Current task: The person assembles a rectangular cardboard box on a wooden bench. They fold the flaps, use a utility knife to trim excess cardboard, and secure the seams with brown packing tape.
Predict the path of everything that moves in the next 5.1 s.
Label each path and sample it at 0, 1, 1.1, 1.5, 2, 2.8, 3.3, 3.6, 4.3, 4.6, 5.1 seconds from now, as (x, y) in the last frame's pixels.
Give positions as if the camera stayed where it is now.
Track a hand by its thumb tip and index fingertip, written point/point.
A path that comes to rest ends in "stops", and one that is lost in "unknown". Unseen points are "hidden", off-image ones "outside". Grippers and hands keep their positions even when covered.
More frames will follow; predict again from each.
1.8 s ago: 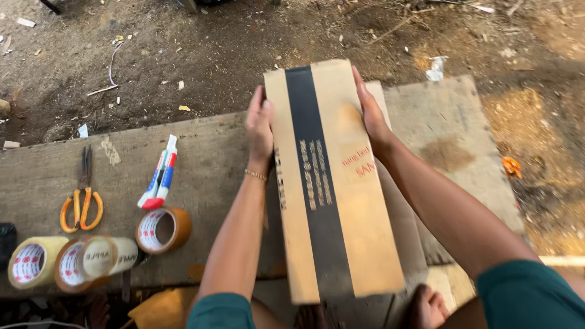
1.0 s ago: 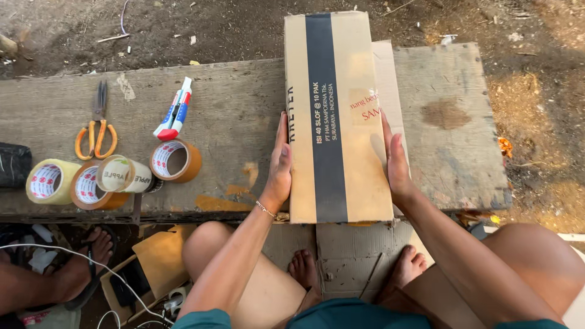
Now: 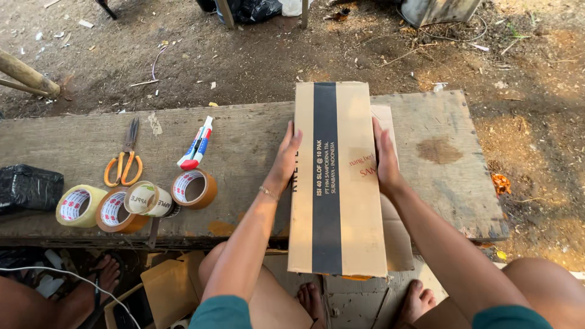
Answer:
brown cardboard box with black stripe: (335, 175) (336, 186) (337, 184) (336, 173) (335, 173) (334, 176) (333, 174) (336, 175) (342, 167) stops
red, white and blue utility knife: (197, 146) (197, 146) (197, 146) (197, 146) (197, 146) (197, 146) (197, 146) (197, 146) (197, 146) (197, 146) (202, 117)
left hand: (300, 131)/(295, 120) (284, 113)/(294, 103) (277, 111)/(288, 103) (284, 121)/(288, 118) (292, 178)/(286, 155) (308, 171)/(291, 147) (320, 141)/(306, 132) (322, 142)/(306, 131) (386, 185)/(360, 146) (371, 180)/(363, 148) (384, 176)/(372, 154)
right hand: (387, 131)/(365, 117) (376, 108)/(358, 93) (378, 104)/(361, 92) (379, 105)/(369, 109) (378, 174)/(375, 151) (364, 188)/(369, 156) (364, 129)/(362, 140) (357, 102)/(369, 123) (352, 93)/(371, 98) (236, 105)/(257, 92) (197, 109)/(200, 115)

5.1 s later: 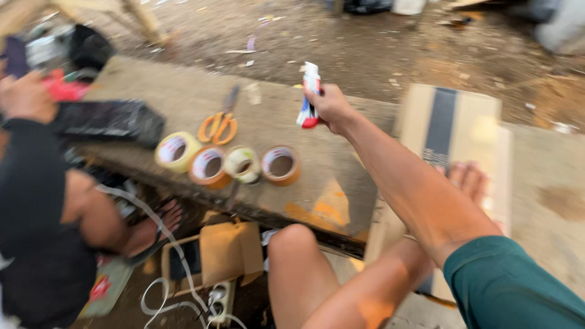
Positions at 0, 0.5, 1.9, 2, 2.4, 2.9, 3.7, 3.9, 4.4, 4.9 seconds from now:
brown cardboard box with black stripe: (443, 187) (438, 189) (427, 192) (425, 190) (425, 194) (424, 185) (420, 183) stops
red, white and blue utility knife: (311, 97) (552, 183) (577, 247) (577, 247) (577, 247) (577, 247) (567, 237) (572, 203) (503, 144) (504, 140)
left hand: (489, 212)/(481, 183) (468, 203)/(442, 156) (383, 155)/(385, 135) (382, 161)/(381, 139) (382, 164)/(380, 132) (493, 158)/(482, 122) (465, 154)/(466, 126) stops
right hand: (303, 87)/(302, 94) (546, 167)/(558, 174) (480, 192)/(484, 154) (479, 194)/(484, 155) (465, 202)/(484, 154) (461, 188)/(484, 154) (537, 253)/(573, 249) (527, 222)/(557, 220) (483, 159)/(485, 145) (496, 139)/(495, 140)

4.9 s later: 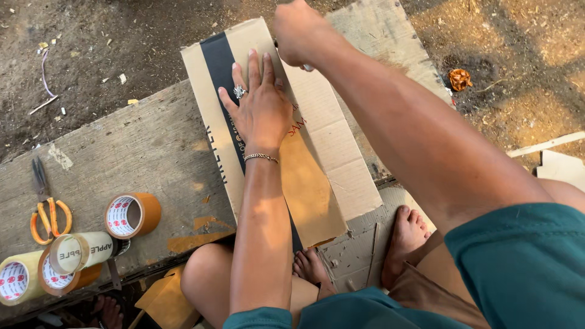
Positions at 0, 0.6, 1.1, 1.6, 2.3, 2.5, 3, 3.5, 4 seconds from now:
brown cardboard box with black stripe: (265, 135) (267, 124) (263, 123) (261, 131) (260, 127) (263, 122) (260, 120) (262, 136) (264, 138)
red, white and blue utility knife: (291, 53) (353, 198) (393, 278) (322, 75) (308, 95) (361, 212) (380, 298) (318, 70) (288, 51)
right hand: (297, 49)/(299, 50) (366, 206)/(348, 184) (415, 292)/(389, 264) (328, 91)/(319, 65) (321, 105)/(309, 100) (374, 233)/(356, 198) (399, 311)/(376, 266) (327, 87)/(316, 64) (303, 69)/(288, 53)

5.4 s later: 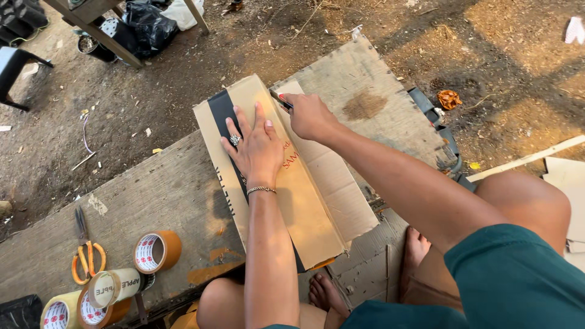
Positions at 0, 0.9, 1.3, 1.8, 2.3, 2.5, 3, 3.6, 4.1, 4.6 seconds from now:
brown cardboard box with black stripe: (272, 172) (266, 155) (264, 154) (268, 162) (275, 166) (275, 166) (286, 164) (270, 179) (261, 186) (257, 199)
red, white and blue utility knife: (285, 104) (377, 266) (401, 310) (473, 159) (401, 123) stops
left hand: (267, 124)/(256, 104) (274, 114)/(259, 102) (271, 114)/(257, 98) (266, 116)/(256, 97) (268, 116)/(258, 96) (271, 120)/(259, 100) (235, 171)/(228, 155) (214, 190)/(218, 169) (215, 204)/(233, 191) (201, 212)/(223, 187)
right hand: (293, 108)/(282, 95) (394, 302)/(374, 256) (420, 323)/(393, 278) (491, 185)/(481, 157) (342, 131)/(347, 110) (284, 124)/(290, 134) (281, 107)/(303, 119) (276, 126)/(301, 142) (268, 134)/(290, 149) (272, 139)/(288, 161)

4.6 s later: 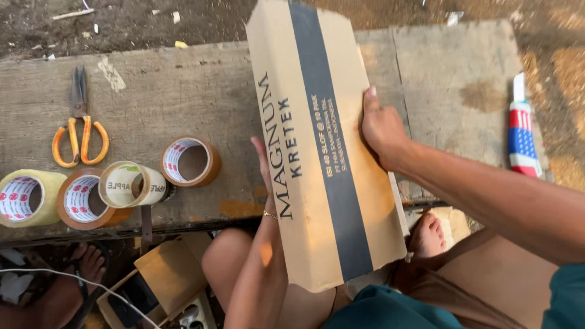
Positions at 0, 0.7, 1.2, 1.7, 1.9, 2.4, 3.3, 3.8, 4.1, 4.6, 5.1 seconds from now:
brown cardboard box with black stripe: (322, 146) (337, 142) (368, 134) (361, 119) (363, 124) (360, 118) (427, 112) (403, 115) (366, 128) (369, 123) (356, 118)
left hand: (255, 135)/(294, 117) (280, 134)/(316, 109) (375, 130)/(328, 95) (323, 117)/(328, 91) (322, 141)/(322, 100) (332, 131)/(321, 99) (415, 128)/(343, 102) (393, 141)/(335, 129) (386, 160)/(332, 156) (391, 165)/(337, 158) (253, 97)/(219, 95)
right hand: (371, 87)/(361, 120) (376, 93)/(352, 118) (393, 92)/(392, 102) (400, 118)/(363, 117) (399, 130)/(355, 138) (407, 124)/(395, 122) (464, 138)/(466, 84) (427, 114)/(418, 87) (387, 110)/(363, 76) (412, 191)/(411, 126) (410, 182)/(402, 123)

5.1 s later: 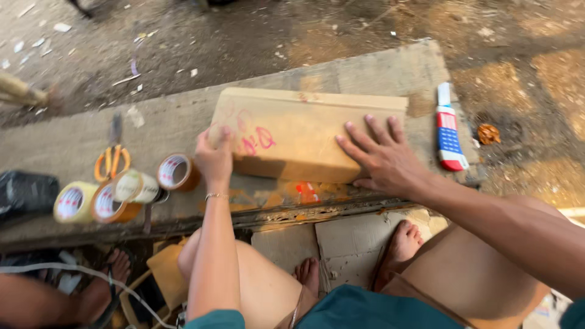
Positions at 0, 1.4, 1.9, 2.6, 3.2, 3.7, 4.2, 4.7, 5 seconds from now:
brown cardboard box with black stripe: (306, 135) (314, 149) (315, 147) (315, 149) (326, 172) (327, 176) stops
left hand: (225, 126)/(205, 127) (325, 105)/(302, 111) (325, 107)/(301, 115) (322, 107)/(299, 114) (331, 131)/(308, 133) (335, 138)/(310, 134) (343, 153)/(315, 131) stops
right hand: (360, 186)/(339, 135) (332, 200)/(328, 140) (313, 197)/(302, 174) (367, 185)/(417, 145) (382, 212)/(373, 204) (343, 211)/(329, 199) (335, 213)/(328, 206) (328, 241)/(327, 233) (330, 217)/(330, 212)

